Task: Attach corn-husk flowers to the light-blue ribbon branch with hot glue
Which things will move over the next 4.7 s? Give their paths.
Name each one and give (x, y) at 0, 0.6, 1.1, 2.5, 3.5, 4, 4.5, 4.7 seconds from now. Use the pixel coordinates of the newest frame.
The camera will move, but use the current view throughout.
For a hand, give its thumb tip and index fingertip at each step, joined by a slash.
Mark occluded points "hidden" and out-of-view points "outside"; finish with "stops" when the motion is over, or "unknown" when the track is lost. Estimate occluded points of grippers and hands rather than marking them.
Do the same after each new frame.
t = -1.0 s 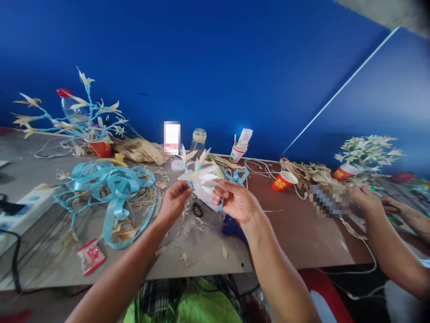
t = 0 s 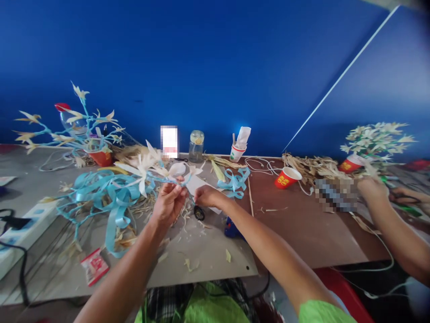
light-blue branch with corn-husk flowers: (153, 174) (169, 173) (175, 174) (176, 181) (174, 181) (173, 179) (176, 182) (182, 180)
left hand: (183, 188)/(177, 186) (188, 186)/(183, 186) (190, 189)/(186, 189) (197, 196)/(196, 199) (197, 195)/(196, 194) stops
right hand: (197, 203)/(197, 204) (190, 189)/(187, 182) (192, 185)/(191, 190) (199, 196)/(198, 200) (198, 196)/(197, 203) (208, 188)/(204, 194) (238, 229)/(237, 215) (241, 235)/(238, 218)

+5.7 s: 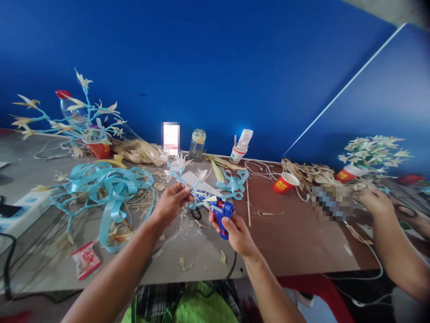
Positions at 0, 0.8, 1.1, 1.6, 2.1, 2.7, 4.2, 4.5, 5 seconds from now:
light-blue branch with corn-husk flowers: (179, 177) (180, 176) (180, 176) (180, 176) (179, 175) (175, 174) (200, 180) (209, 177) (201, 178)
blue hot glue gun: (219, 209) (217, 209) (218, 209) (218, 209) (229, 214) (233, 221) (239, 226) stops
left hand: (192, 189)/(189, 193) (192, 188)/(188, 192) (192, 188)/(188, 193) (192, 189)/(188, 194) (192, 188)/(189, 190) (193, 188)/(191, 189) (195, 194)/(196, 198) (196, 193)/(198, 189) (194, 192)/(197, 191)
right hand: (224, 217)/(212, 222) (221, 221)/(213, 222) (223, 221)/(215, 223) (222, 222)/(216, 223) (230, 227)/(230, 211) (238, 219)/(239, 208) (198, 193)/(198, 198) (200, 191)/(200, 197) (194, 193)/(198, 203)

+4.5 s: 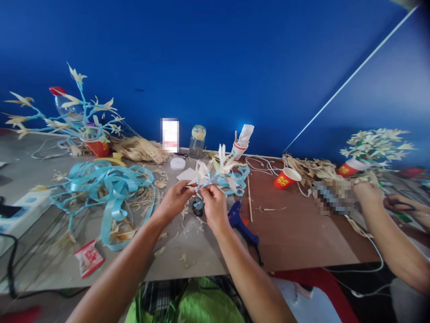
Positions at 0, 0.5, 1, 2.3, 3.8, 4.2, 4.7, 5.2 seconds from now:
left hand: (197, 191)/(199, 186) (195, 190)/(198, 189) (195, 193)/(197, 193) (193, 184)/(189, 183) (193, 184)/(195, 187) (199, 189)/(201, 187) (198, 192)/(197, 191) (197, 195)/(198, 191)
right hand: (201, 188)/(201, 194) (196, 190)/(199, 200) (193, 193)/(196, 202) (205, 192)/(202, 195) (203, 191)/(201, 194) (203, 189)/(203, 194) (199, 192)/(199, 196) (195, 194)/(196, 199)

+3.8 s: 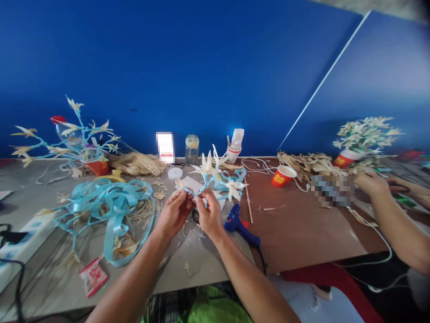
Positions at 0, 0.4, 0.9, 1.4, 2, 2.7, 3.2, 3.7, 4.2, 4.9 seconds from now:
light-blue branch with corn-husk flowers: (208, 179) (205, 176) (200, 179) (197, 181) (178, 184) (175, 181) (171, 183) (177, 179) (202, 178) (199, 181)
left hand: (188, 193)/(190, 195) (194, 196)/(197, 194) (194, 200)/(194, 199) (193, 202)/(194, 199) (194, 199)/(190, 199) (189, 201)/(189, 199) (191, 200)/(192, 199) (190, 198)/(192, 197) (193, 197)/(194, 195) (194, 203)/(197, 199)
right hand: (199, 198)/(197, 201) (198, 196)/(199, 201) (194, 199)/(196, 203) (191, 202)/(193, 206) (194, 203)/(192, 205) (187, 201)/(186, 205) (192, 202)/(190, 206) (195, 200)/(190, 202) (196, 200)/(192, 201) (195, 206)/(189, 208)

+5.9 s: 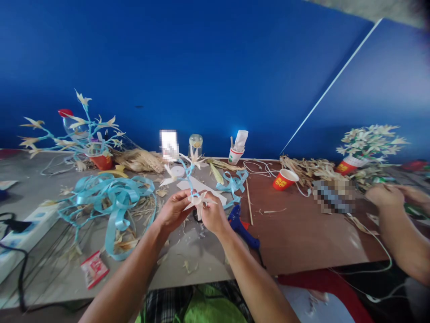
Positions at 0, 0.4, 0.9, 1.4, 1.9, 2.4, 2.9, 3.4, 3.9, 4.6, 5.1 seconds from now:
light-blue branch with corn-husk flowers: (188, 178) (177, 177) (180, 178) (165, 182) (183, 179) (175, 171) (169, 172) (159, 172) (180, 170) stops
left hand: (194, 199)/(195, 197) (194, 196)/(193, 196) (194, 195)/(193, 197) (192, 195)/(193, 194) (187, 189)/(185, 191) (181, 186)/(177, 191) (182, 186)/(178, 187) (184, 186)/(177, 189) (187, 187)/(182, 189) (189, 192)/(183, 193) (189, 192)/(186, 194)
right hand: (196, 198)/(192, 200) (197, 198)/(193, 198) (198, 196)/(193, 195) (195, 196)/(192, 198) (201, 195)/(198, 193) (201, 193)/(200, 195) (205, 190)/(206, 198) (206, 193)/(207, 202) (206, 193)/(205, 202) (189, 197)/(185, 189) (187, 196)/(187, 199)

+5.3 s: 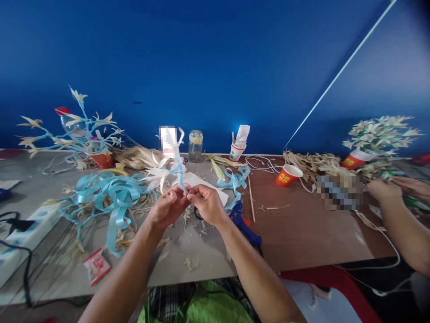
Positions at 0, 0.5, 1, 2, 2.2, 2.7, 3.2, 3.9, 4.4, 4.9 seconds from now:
light-blue branch with corn-husk flowers: (176, 170) (178, 169) (180, 170) (183, 171) (183, 170) (184, 168) (184, 168) (199, 170) (184, 167) (184, 168)
left hand: (179, 193)/(186, 189) (183, 186)/(182, 187) (181, 192)/(184, 190) (188, 190)/(187, 189) (189, 189)/(186, 188) (189, 188)/(183, 188) (192, 190)/(185, 191) (189, 193)/(187, 193) (190, 189)/(185, 191) (191, 189)/(186, 190)
right hand: (188, 196)/(189, 198) (185, 197)/(187, 198) (185, 197)/(188, 201) (188, 195)/(190, 200) (189, 194)/(191, 199) (184, 200)/(192, 204) (197, 188)/(205, 166) (191, 189)/(189, 191) (206, 192)/(203, 195) (188, 201)/(191, 200)

